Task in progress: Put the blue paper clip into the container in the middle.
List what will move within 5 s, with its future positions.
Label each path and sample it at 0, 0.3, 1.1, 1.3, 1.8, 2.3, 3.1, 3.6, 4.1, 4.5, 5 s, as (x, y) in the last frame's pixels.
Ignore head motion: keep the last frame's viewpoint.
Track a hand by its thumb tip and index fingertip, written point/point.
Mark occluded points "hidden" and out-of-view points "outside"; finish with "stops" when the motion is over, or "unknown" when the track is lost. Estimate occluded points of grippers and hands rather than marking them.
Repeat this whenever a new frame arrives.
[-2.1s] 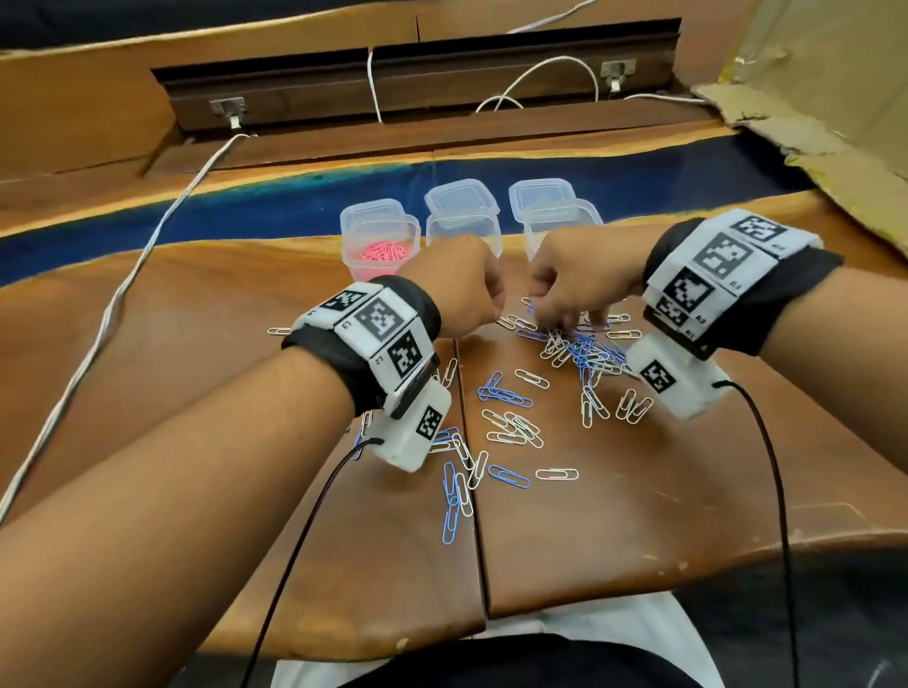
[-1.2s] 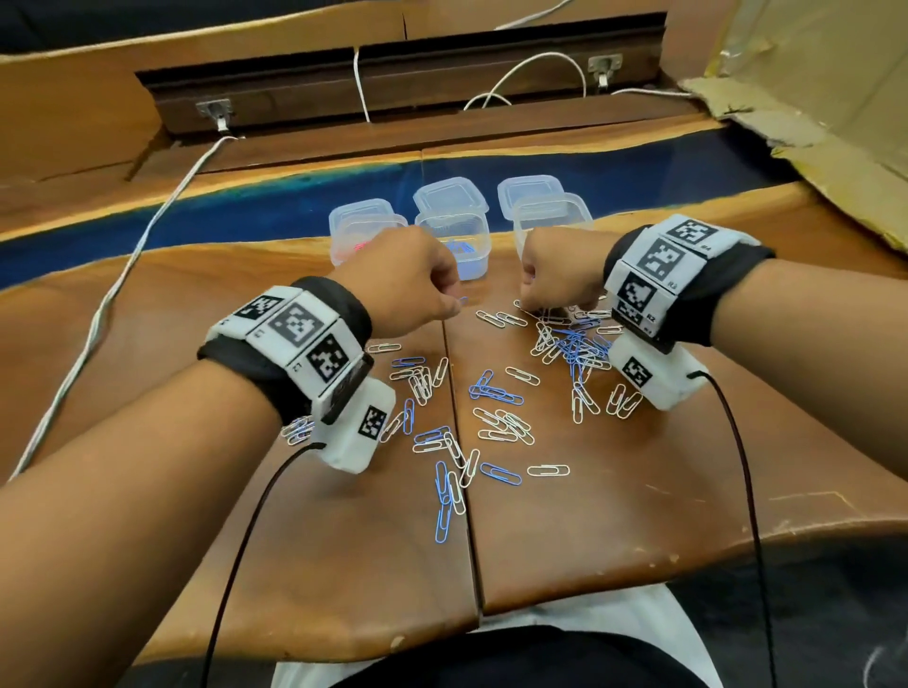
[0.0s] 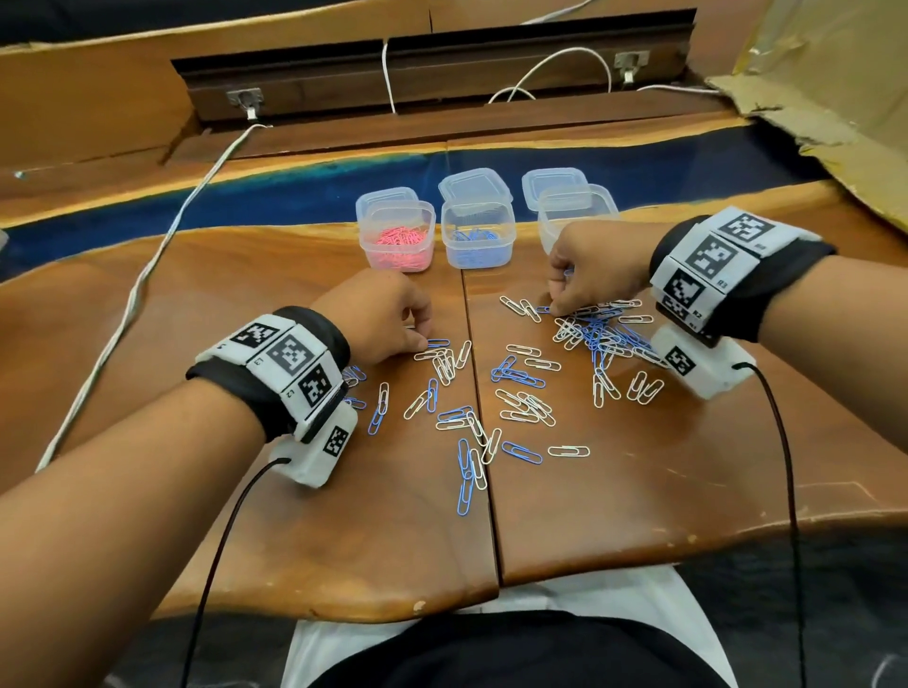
blue paper clip: hidden hidden hidden hidden hidden hidden hidden hidden hidden (578, 400) (599, 418)
bunch of blue paper clips: hidden hidden hidden (679, 282) (683, 292) (686, 302) (661, 311) (667, 311) (673, 311) (678, 311) (664, 323)
left hand: (427, 342)/(425, 337) (422, 345)/(413, 346) (494, 309)/(528, 293) (557, 300)/(567, 299) (596, 320)/(585, 318) (582, 278)/(585, 271) (613, 326)/(588, 327) (592, 334)/(586, 337) (580, 321)/(595, 330) (569, 287)/(573, 297) (597, 400)/(593, 378)
right hand: (549, 309)/(567, 305) (541, 307)/(573, 300) (654, 282)/(656, 259) (662, 284)/(641, 270) (628, 345)/(653, 345) (665, 293)/(663, 302) (640, 339)/(654, 348) (634, 346)/(650, 343) (664, 315)/(656, 317) (641, 317)/(645, 325) (606, 348)/(629, 348)

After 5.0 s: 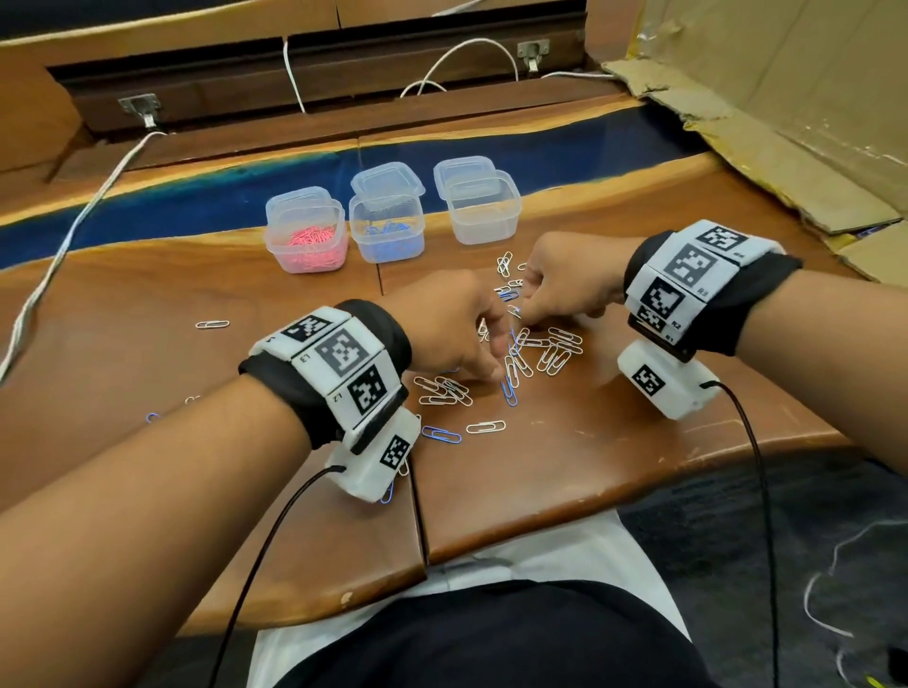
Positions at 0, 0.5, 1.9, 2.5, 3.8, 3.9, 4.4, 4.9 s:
blue paper clip: (509, 392) (523, 411) (554, 446) hidden hidden hidden hidden hidden
bunch of blue paper clips: (563, 295) (554, 307) hidden (438, 191) hidden hidden hidden hidden
left hand: (506, 374)/(501, 354) (507, 394)/(507, 374) (540, 446)/(530, 430) (387, 314)/(385, 288) (429, 305)/(441, 297) (431, 347)/(434, 336) (433, 350)/(428, 348) (403, 332)/(402, 327)
right hand: (516, 325)/(539, 322) (530, 305)/(557, 307) (501, 265)/(513, 273) (409, 166)/(422, 169) (512, 325)/(501, 334) (513, 336)/(506, 336) (520, 330)/(523, 332) (478, 342)/(458, 323)

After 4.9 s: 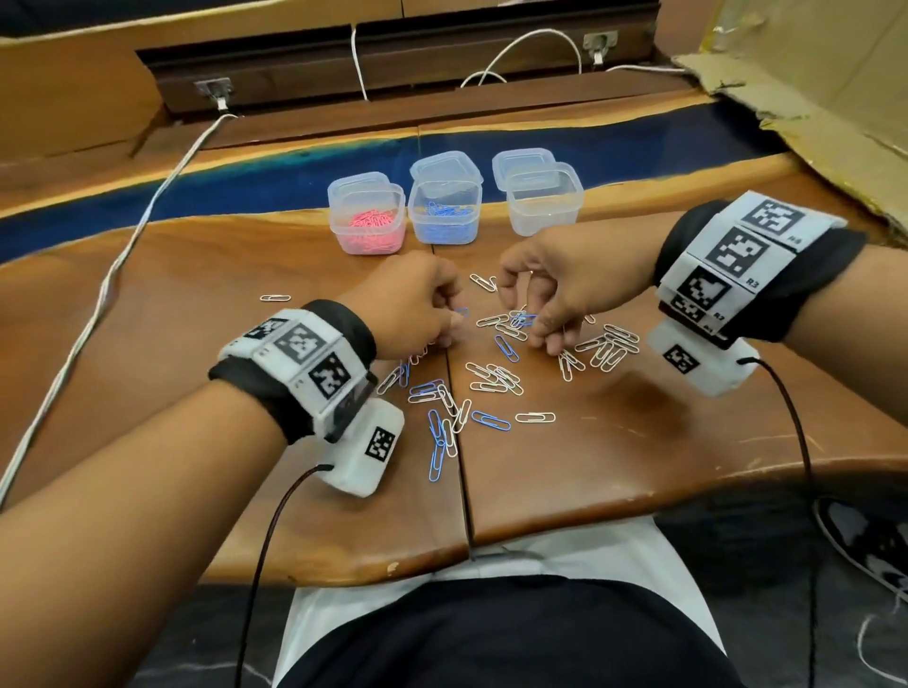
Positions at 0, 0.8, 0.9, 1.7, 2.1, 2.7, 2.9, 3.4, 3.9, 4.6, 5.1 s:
blue paper clip: (491, 421) (491, 421) (491, 421) (491, 421) (491, 421) (469, 398) (468, 377) hidden hidden hidden hidden
blue paper clip: (348, 402) (348, 402) (348, 402) (348, 402) (348, 402) hidden hidden hidden hidden hidden (357, 510)
left hand: (459, 318)/(458, 313) (414, 367)/(387, 368) (412, 365)/(393, 368) (363, 343)/(396, 323) (399, 321)/(394, 336) (428, 383)/(417, 389) (426, 378)/(415, 385) (419, 376)/(430, 356) (406, 374)/(405, 386) (325, 348)/(363, 320) (360, 495)/(362, 458)
right hand: (533, 333)/(515, 313) (480, 342)/(522, 340) (485, 361)/(518, 351) (491, 349)/(484, 355) (507, 356)/(494, 378) (478, 400)/(492, 402) (486, 389)/(487, 396) (432, 410)/(461, 409) (423, 401)/(442, 409) (423, 466)/(436, 440) (426, 463)/(422, 452)

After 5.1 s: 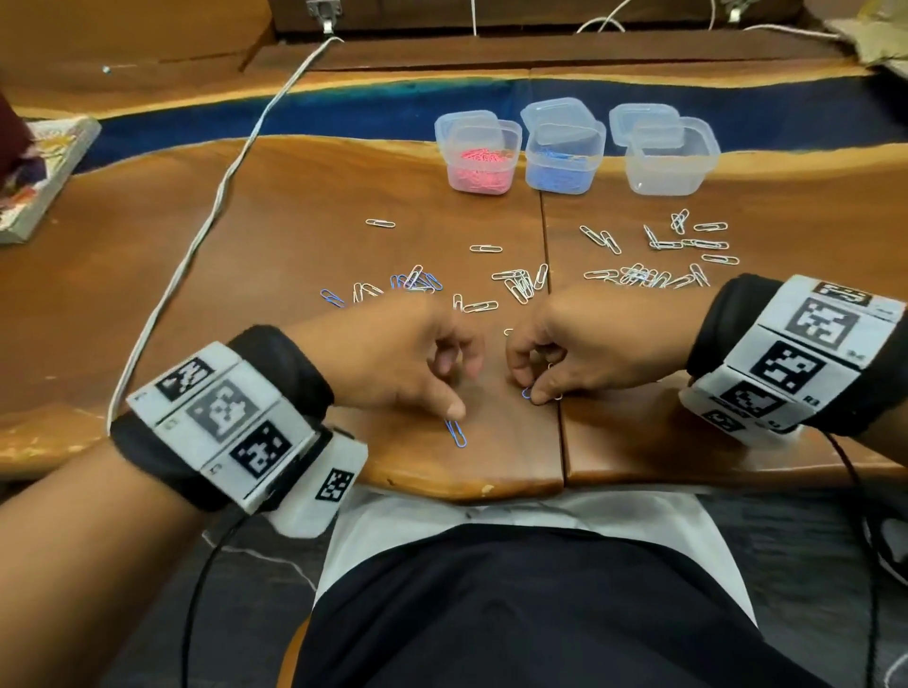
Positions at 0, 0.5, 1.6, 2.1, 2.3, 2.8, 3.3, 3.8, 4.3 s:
blue paper clip: (332, 298) (332, 298) (334, 299) (393, 199) hidden hidden hidden hidden hidden
left hand: (464, 416)/(470, 382) (463, 426)/(448, 424) (333, 300)/(321, 307) (397, 205)/(376, 219) (469, 131)/(456, 150) (576, 145)/(567, 130) (448, 192)/(458, 193) (402, 293)/(406, 275) (403, 281)/(391, 282)
right hand: (527, 400)/(526, 387) (500, 295)/(486, 284) (439, 330)/(454, 326) (564, 112)/(578, 129) (553, 135)/(562, 142) (652, 74)/(643, 81) (520, 177)/(520, 181) (418, 285)/(436, 273) (442, 279)/(441, 277)

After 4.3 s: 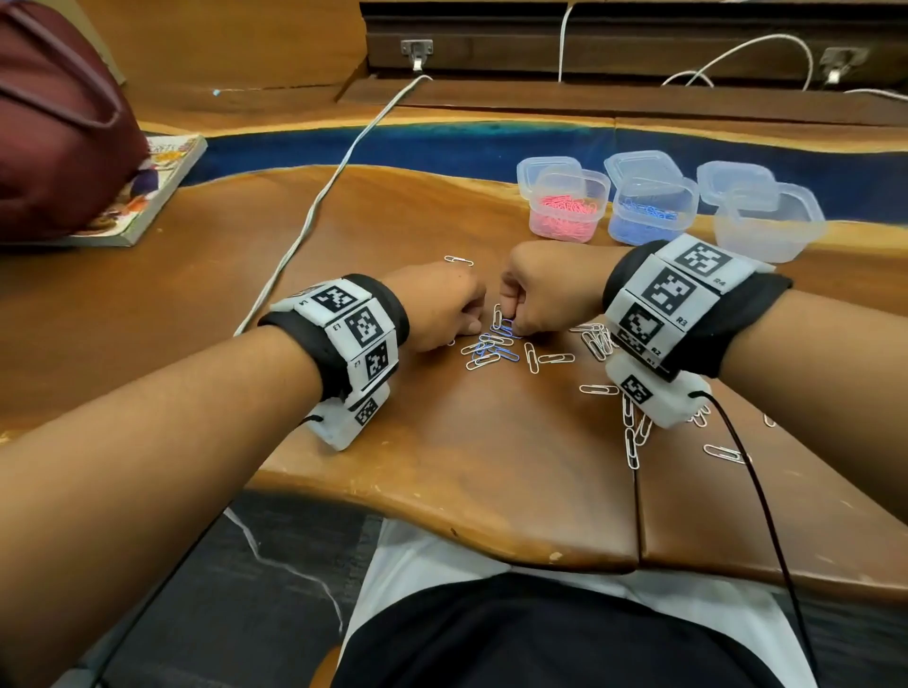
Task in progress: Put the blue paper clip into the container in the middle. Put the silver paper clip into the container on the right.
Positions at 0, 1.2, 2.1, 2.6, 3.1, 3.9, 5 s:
bunch of silver paper clips: (727, 349) (727, 349) (727, 349) (727, 349) (727, 349) (727, 349) (703, 346)
left hand: (477, 321)/(467, 322) (459, 322)/(453, 319) (470, 280)/(469, 289) (445, 274)/(464, 282) (507, 271)/(538, 255) (681, 173)/(679, 179) (593, 353)/(583, 308)
right hand: (517, 324)/(515, 322) (516, 332)/(528, 332) (494, 360)/(515, 354) (499, 355)/(524, 358) (640, 225)/(636, 223) (790, 174)/(783, 191) (705, 373)/(691, 331)

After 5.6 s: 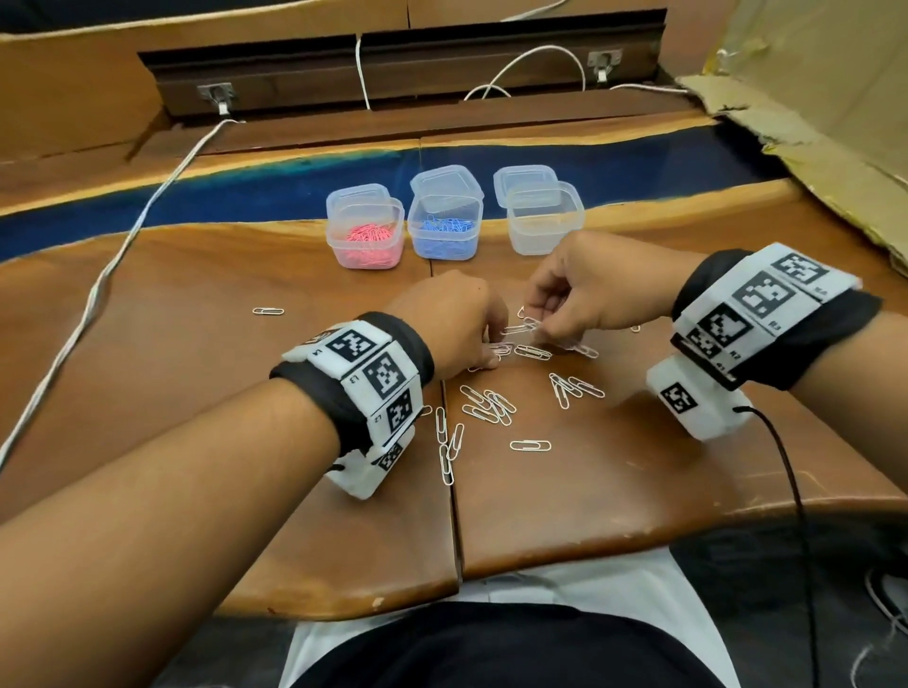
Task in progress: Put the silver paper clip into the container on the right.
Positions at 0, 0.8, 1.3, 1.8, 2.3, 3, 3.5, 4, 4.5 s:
silver paper clip: hidden (632, 310) (627, 305) (594, 285) hidden hidden hidden hidden hidden
silver paper clip: hidden hidden hidden hidden hidden hidden (731, 328) (738, 345) hidden
bunch of silver paper clips: (528, 323) (546, 228) hidden hidden hidden hidden hidden hidden hidden
left hand: (504, 357)/(498, 338) (507, 320)/(493, 318) (580, 200)/(562, 192) (534, 321)/(508, 294) (512, 340)/(507, 332) (513, 333)/(499, 333) (517, 345)/(509, 324) (507, 353)/(518, 342) (504, 365)/(511, 351)
right hand: (539, 338)/(536, 331) (554, 162)/(556, 166) (632, 327)/(610, 286) (590, 297)/(592, 291) (576, 300)/(585, 302) (524, 308)/(540, 306) (539, 195)/(551, 183) (708, 341)/(727, 322) (679, 334)/(680, 334)

